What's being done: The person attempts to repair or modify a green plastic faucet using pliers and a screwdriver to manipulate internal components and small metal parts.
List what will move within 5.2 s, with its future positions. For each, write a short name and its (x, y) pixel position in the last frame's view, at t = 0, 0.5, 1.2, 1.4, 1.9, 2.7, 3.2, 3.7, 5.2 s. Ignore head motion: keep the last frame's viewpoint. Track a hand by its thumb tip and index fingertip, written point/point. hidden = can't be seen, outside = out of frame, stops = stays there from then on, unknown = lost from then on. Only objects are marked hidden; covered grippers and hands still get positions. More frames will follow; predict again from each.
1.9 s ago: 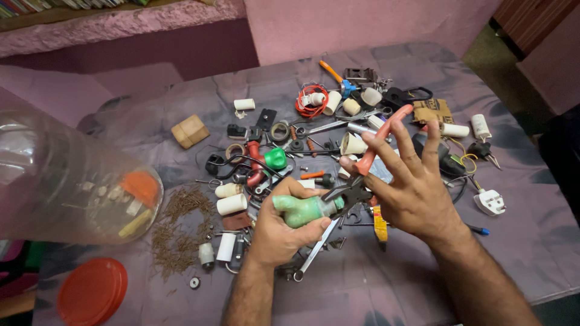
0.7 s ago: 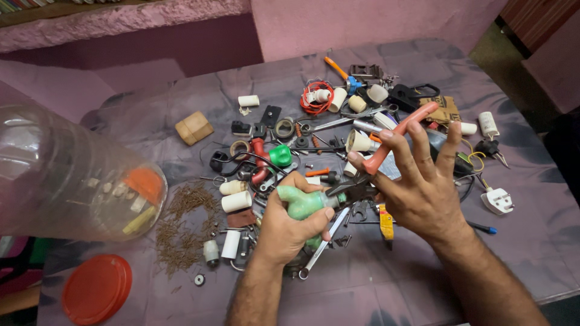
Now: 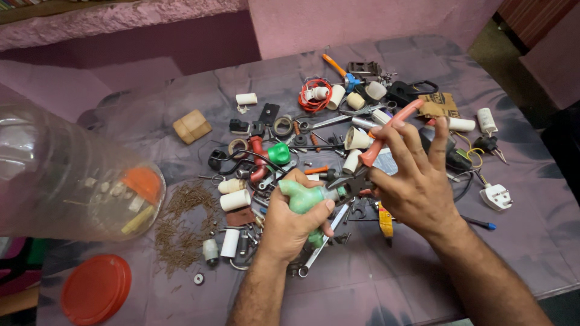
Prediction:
green plastic faucet: (305, 199) (299, 194) (311, 214) (313, 212) (313, 210) (409, 86) (364, 113) stops
red-handled pliers: (362, 178) (352, 179) (357, 185) (356, 185) (352, 188) (384, 157) (364, 178) (357, 172) (363, 169)
left hand: (331, 204)/(317, 190) (320, 194)/(310, 184) (309, 195)/(324, 168) (309, 193)/(326, 169) (306, 193)/(322, 166) (362, 212)/(352, 180) (321, 205)/(398, 216) (340, 187)/(357, 193) (346, 188)/(362, 201)
right hand: (372, 185)/(372, 170) (362, 184)/(363, 149) (376, 177)/(362, 141) (374, 174)/(360, 139) (364, 182)/(352, 146) (387, 194)/(353, 163) (375, 208)/(344, 195) (365, 201)/(336, 186) (375, 201)/(338, 188)

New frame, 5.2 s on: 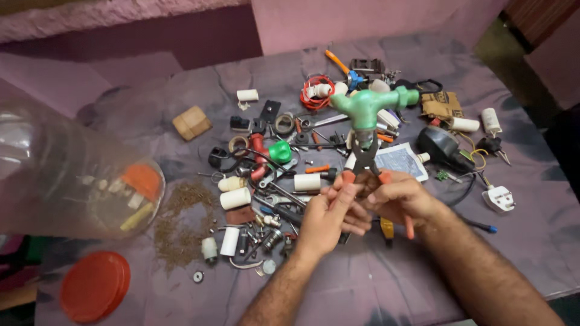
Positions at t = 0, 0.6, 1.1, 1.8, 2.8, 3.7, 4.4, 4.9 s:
green plastic faucet: (366, 107) (312, 169) (323, 183) (284, 177) (283, 187) (281, 189) (283, 202) (285, 201)
red-handled pliers: (365, 167) (338, 218) (348, 206) (356, 179) (347, 159) (343, 187) (340, 195) (344, 196)
left hand: (348, 185)/(364, 199) (334, 186)/(301, 147) (330, 195)/(316, 164) (306, 182)/(283, 160) (309, 183)/(295, 166) (310, 190)/(298, 170) (306, 210)/(303, 192) (313, 209)/(308, 195)
right hand: (377, 199)/(340, 185) (355, 243)/(322, 231) (347, 213)/(332, 215) (356, 188)/(347, 184) (358, 175)/(344, 185) (351, 202)/(328, 174) (357, 214)/(345, 194) (369, 208)/(330, 176)

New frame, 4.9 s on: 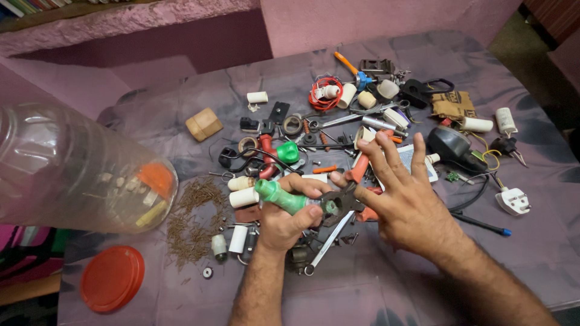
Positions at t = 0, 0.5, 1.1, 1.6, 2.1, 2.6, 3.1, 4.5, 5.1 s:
green plastic faucet: (292, 201) (286, 199) (285, 218) (286, 222) (279, 222) (280, 222) (280, 232) (292, 192) (296, 193)
red-handled pliers: (351, 197) (352, 195) (351, 191) (352, 194) (353, 194) (356, 198) (350, 198) (344, 183) (348, 184)
left hand: (319, 209)/(314, 195) (307, 195)/(314, 192) (304, 210)/(309, 194) (306, 213)/(313, 197) (300, 215)/(309, 200) (304, 217)/(314, 205) (305, 216)/(310, 201) (288, 177)/(294, 174) (291, 171)/(297, 175)
right hand: (376, 209)/(337, 177) (379, 198)/(345, 175) (362, 211)/(342, 175) (362, 213)/(345, 173) (366, 208)/(344, 166) (363, 210)/(338, 168) (368, 215)/(339, 172) (360, 202)/(341, 184) (363, 201)/(351, 182)

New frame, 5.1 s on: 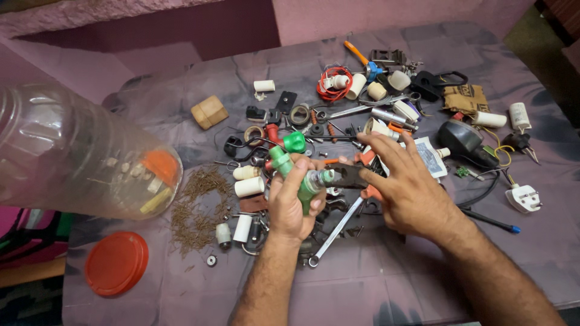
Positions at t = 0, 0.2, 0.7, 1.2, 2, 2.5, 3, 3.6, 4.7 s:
green plastic faucet: (304, 184) (306, 184) (291, 180) (312, 171) (319, 162) (320, 153) (321, 162) (310, 157) (317, 164)
red-handled pliers: (357, 177) (357, 177) (352, 178) (367, 168) (373, 164) (377, 159) (372, 168) (368, 166) (372, 168)
left hand: (299, 162)/(305, 166) (300, 161)/(310, 169) (300, 166)/(305, 166) (305, 191)/(286, 137) (349, 198)/(309, 145) (347, 218)/(293, 145) (341, 182)/(315, 150) (326, 171)/(313, 143) (328, 164)/(295, 143)
right hand: (372, 194)/(360, 174) (377, 193)/(361, 173) (367, 200)/(359, 184) (381, 191)/(362, 163) (381, 187)/(361, 157) (387, 192)/(363, 159) (385, 194)/(356, 164) (381, 192)/(361, 162) (388, 201)/(360, 167)

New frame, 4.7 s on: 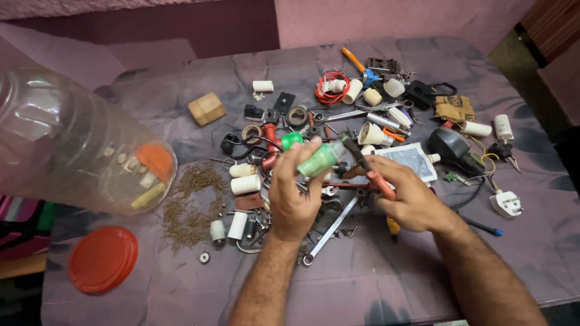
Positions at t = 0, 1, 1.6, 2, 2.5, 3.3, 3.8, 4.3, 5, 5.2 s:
red-handled pliers: (368, 169) (373, 166) (364, 166) (370, 161) (365, 167) (355, 169) (360, 165) (364, 162) (367, 163) (365, 167)
left hand: (328, 163)/(298, 141) (334, 173)/(318, 146) (316, 166)/(312, 144) (310, 157)/(329, 152) (312, 164)/(296, 136) (288, 157)/(311, 154) (311, 169)/(303, 136) (314, 162)/(306, 140) (317, 175)/(319, 141) (325, 173)/(311, 148)
right hand: (383, 202)/(357, 168) (384, 196)/(360, 166) (373, 189)/(351, 158) (376, 179)/(365, 152) (372, 183)/(359, 161) (371, 188)/(352, 162) (376, 196)/(356, 167) (372, 180)/(364, 163) (377, 191)/(350, 156) (373, 186)/(350, 159)

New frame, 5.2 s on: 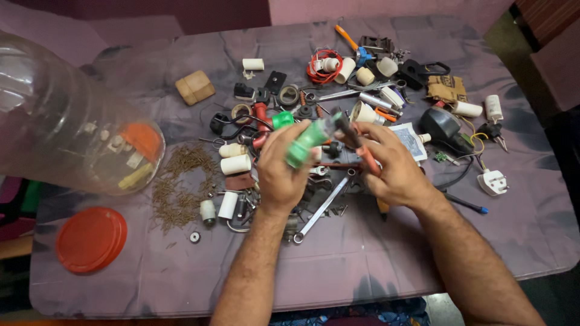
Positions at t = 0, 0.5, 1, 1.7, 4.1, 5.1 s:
green plastic faucet: (308, 141) (309, 137) (308, 133) (307, 133) (316, 137) (300, 133)
red-handled pliers: (358, 145) (359, 148) (359, 145) (360, 146) (391, 123) (391, 123)
left hand: (317, 150)/(303, 125) (319, 149)/(300, 123) (302, 148)/(281, 115) (266, 132)/(303, 137) (314, 141)/(315, 127) (292, 134)/(290, 121)
right hand: (365, 165)/(343, 137) (368, 171)/(342, 142) (368, 170)/(346, 140) (367, 164)/(345, 136) (386, 173)/(391, 154) (343, 200)/(336, 184)

